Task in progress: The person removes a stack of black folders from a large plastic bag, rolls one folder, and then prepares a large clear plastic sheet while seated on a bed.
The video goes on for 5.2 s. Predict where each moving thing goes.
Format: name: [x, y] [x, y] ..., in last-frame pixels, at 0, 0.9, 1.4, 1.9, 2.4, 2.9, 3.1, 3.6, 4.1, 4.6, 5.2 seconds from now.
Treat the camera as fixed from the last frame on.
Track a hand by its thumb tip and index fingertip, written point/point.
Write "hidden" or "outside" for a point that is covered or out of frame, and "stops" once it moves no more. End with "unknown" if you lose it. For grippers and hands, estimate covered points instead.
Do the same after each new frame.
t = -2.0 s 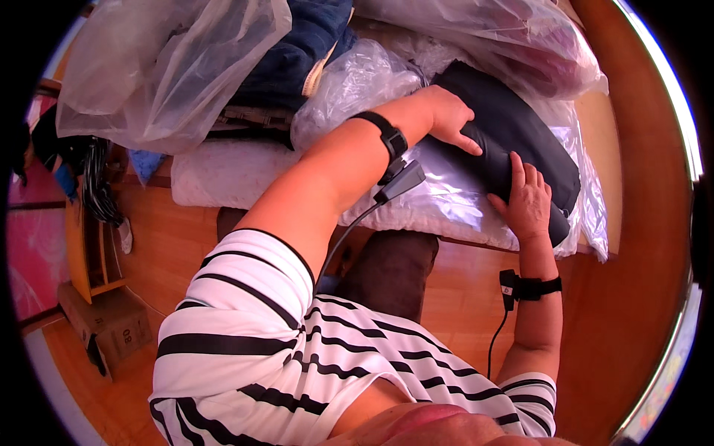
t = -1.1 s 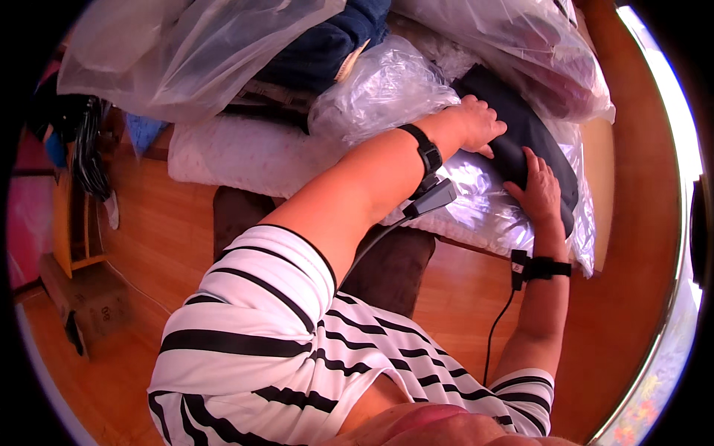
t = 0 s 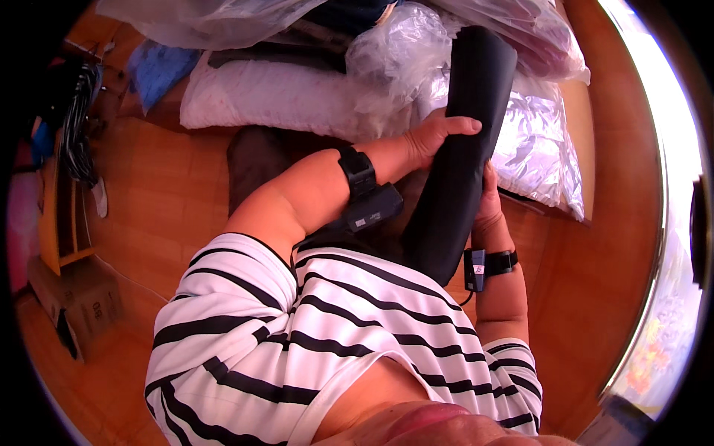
black rolled folder: [462, 151] [444, 109] [433, 134] [453, 137] [461, 174] [454, 174] [455, 174] [456, 174] [457, 170] [454, 174] [529, 186]
small clear plastic bag: [396, 61] [396, 61] [396, 61] [396, 61] [387, 52] [409, 55] [426, 61] [402, 38] [497, 19] [487, 80] [466, 77]
left hand: [476, 122]/[484, 122] [470, 99]/[460, 64] [439, 116]/[448, 97] [476, 124]/[455, 87] [345, 26]/[348, 18] [399, 11]/outside [441, 41]/[442, 21] outside unknown
right hand: [488, 157]/[455, 147] [428, 171]/[455, 133] [429, 184]/[420, 145] [431, 166]/[456, 129] [460, 182]/[458, 166] [455, 181]/[452, 167] [457, 180]/[451, 168] [454, 182]/[451, 167] [452, 182]/[449, 165] [454, 179]/[451, 165] [489, 290]/[490, 218]

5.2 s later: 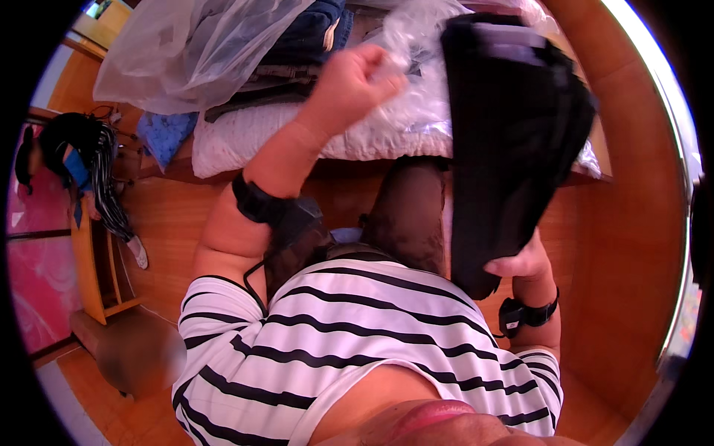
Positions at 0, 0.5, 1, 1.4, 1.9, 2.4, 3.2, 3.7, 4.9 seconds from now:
black rolled folder: [508, 151] [462, 204] [440, 156] [427, 133] [406, 115] [410, 111] [406, 98] [418, 110] [415, 96]
small clear plastic bag: [413, 67] [428, 63] [424, 105] [418, 97] [403, 93] [412, 97] [424, 96] [426, 114] [424, 103]
left hand: [399, 81]/[391, 56] [397, 100]/[392, 83] [388, 188]/[394, 178] [370, 190]/[377, 177] [342, 188]/[348, 177] [355, 206]/[383, 193] [392, 137]/[402, 134] [388, 124]/[407, 131] [398, 186]/[376, 113]
right hand: [490, 267]/[480, 195] [462, 242]/[470, 193] [445, 150]/[436, 144] [437, 107]/[425, 109] [407, 110]/[417, 86] [425, 77]/[430, 81] [421, 75]/[442, 65] [480, 197]/[484, 184] [393, 126]/[395, 123]

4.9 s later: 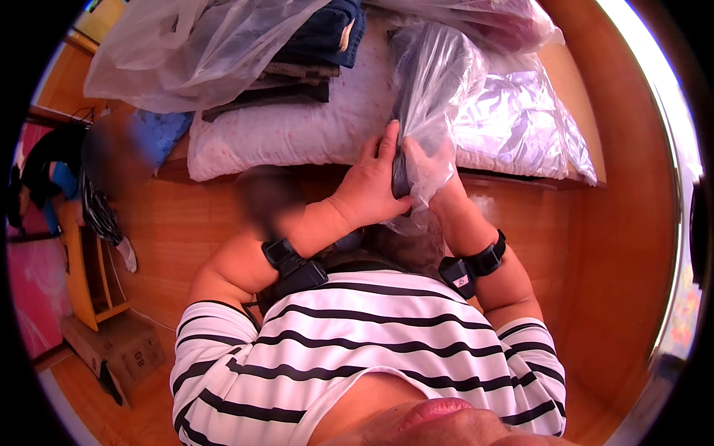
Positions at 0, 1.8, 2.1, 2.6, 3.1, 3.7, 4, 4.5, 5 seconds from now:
black rolled folder: [430, 106] [418, 107] [433, 107] [440, 63] [389, 25] [224, 43] [223, 60] [198, 86] [215, 50]
small clear plastic bag: [435, 111] [427, 109] [441, 109] [460, 69] [433, 32] [274, 19] [239, 46] [216, 73] [253, 46]
large translucent plastic bag: [195, 50] [195, 50] [195, 50] [204, 22] [189, 27] [173, 52] [143, 61] outside [176, 26]
left hand: [407, 198]/[389, 122] [399, 170]/[414, 178] [251, 62]/[228, 38] [140, 14]/[112, 1] [137, 27]/[122, 10] outside unknown
right hand: [406, 136]/[405, 132] [427, 153]/[401, 146] [449, 164]/[434, 146] [470, 219]/[462, 154] [459, 261]/[445, 172] [349, 232]/[327, 160] [306, 187]/[302, 138] [309, 176]/[298, 109] [306, 118]/[303, 86]

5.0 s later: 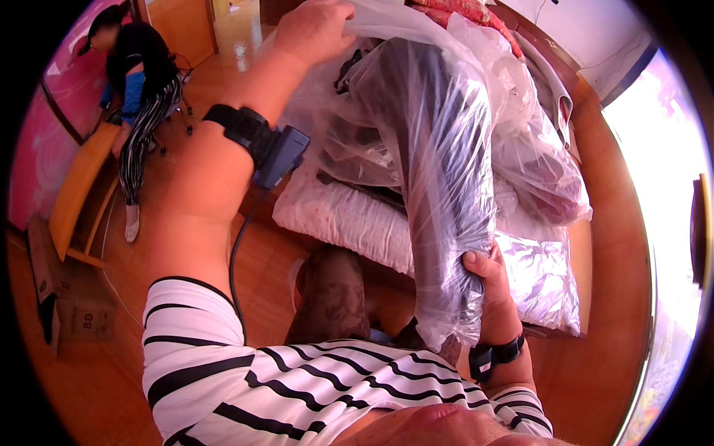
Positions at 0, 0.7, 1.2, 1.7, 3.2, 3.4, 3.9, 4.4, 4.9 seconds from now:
black rolled folder: [441, 167] [405, 124] [389, 134] [387, 133] [409, 85] [407, 60] [442, 95] stops
small clear plastic bag: [444, 173] [405, 127] [386, 140] [385, 139] [399, 94] [399, 61] hidden hidden hidden
large translucent plastic bag: [374, 89] [405, 77] [390, 78] [390, 80] [371, 81] [389, 77] [382, 81] [435, 100] [435, 115]
left hand: [357, 25]/[351, 19] [408, 81]/[417, 67] [340, 124]/[318, 90] [329, 115]/[321, 109] [359, 115]/[361, 125] [387, 105]/[389, 114] [459, 61]/[455, 67] [418, 130]/[420, 119] [420, 132]/[420, 129]
right hand: [470, 255]/[454, 222] [405, 111]/[403, 104] [388, 140]/[396, 130] [391, 144]/[397, 130] [418, 62]/[408, 64] [409, 39]/[412, 37] [433, 141]/[433, 129] [459, 93]/[470, 90] [488, 78]/[484, 81]

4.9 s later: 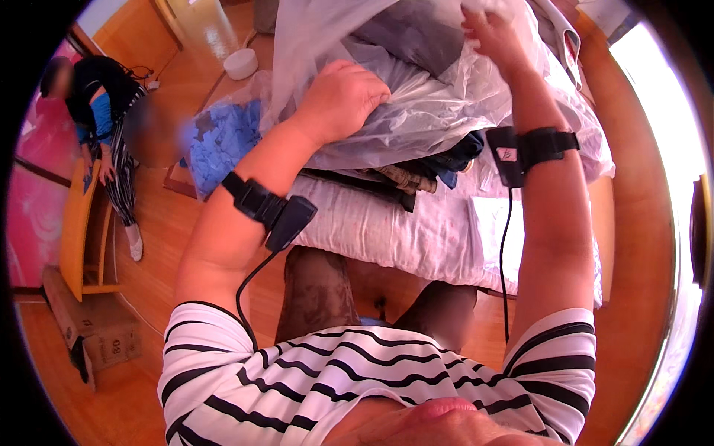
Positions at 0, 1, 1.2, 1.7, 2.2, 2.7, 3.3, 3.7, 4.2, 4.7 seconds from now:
large translucent plastic bag: [396, 72] [419, 65] [425, 63] [464, 81] [429, 69] [473, 78] [484, 203] stops
large shiny clear plastic sheet: [496, 240] [496, 240] [496, 240] [496, 240] [496, 240] [496, 240] [496, 240] [535, 242] [550, 248] [529, 267]
left hand: [378, 99]/[379, 95] [412, 87]/[422, 54] [456, 95]/[447, 43] [414, 75]/[410, 72] [463, 110]/[459, 106] [382, 88]/[368, 52] [425, 231]/[427, 201] [467, 241]/[484, 220] [500, 213]/[494, 210] [468, 289]/[483, 250]
right hand: [467, 12]/[465, 17] [484, 95]/[496, 93] [486, 83]/[479, 75] [583, 73]/[563, 70] [579, 54]/[561, 53] [584, 66]/[570, 73] [510, 271]/[527, 253] [504, 271]/[521, 255] [536, 277]/[549, 263] [535, 288]/[533, 284]

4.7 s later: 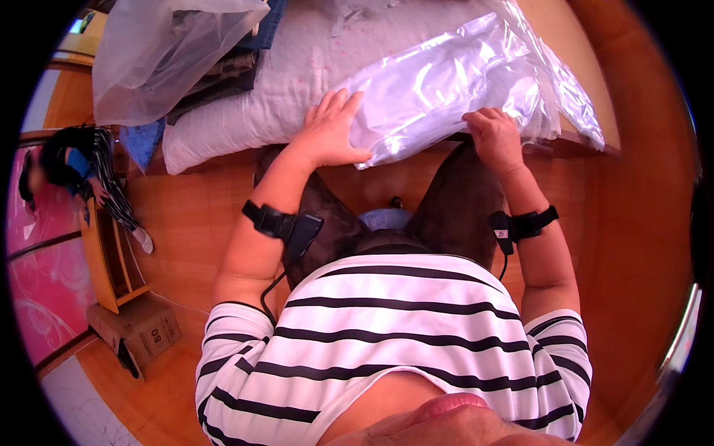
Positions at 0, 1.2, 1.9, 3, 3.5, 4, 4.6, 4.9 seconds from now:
large shiny clear plastic sheet: [435, 91] [444, 103] [351, 95] [374, 97] [382, 94] [378, 74] [377, 58] [386, 58]
left hand: [362, 142]/[357, 92] [291, 34]/[302, 46] [290, 106]/[284, 100] [337, 123]/[332, 95] [299, 72]/[299, 68] [254, 43]/[255, 32] [288, 44]/[278, 22] [340, 109]/[340, 71]
right hand: [470, 122]/[467, 118] [574, 110]/[573, 100] [594, 86]/[594, 79] [479, 113]/[481, 83] [477, 126]/[479, 86] [542, 36]/[533, 30] [462, 49]/[472, 22] [459, 56]/[467, 29]

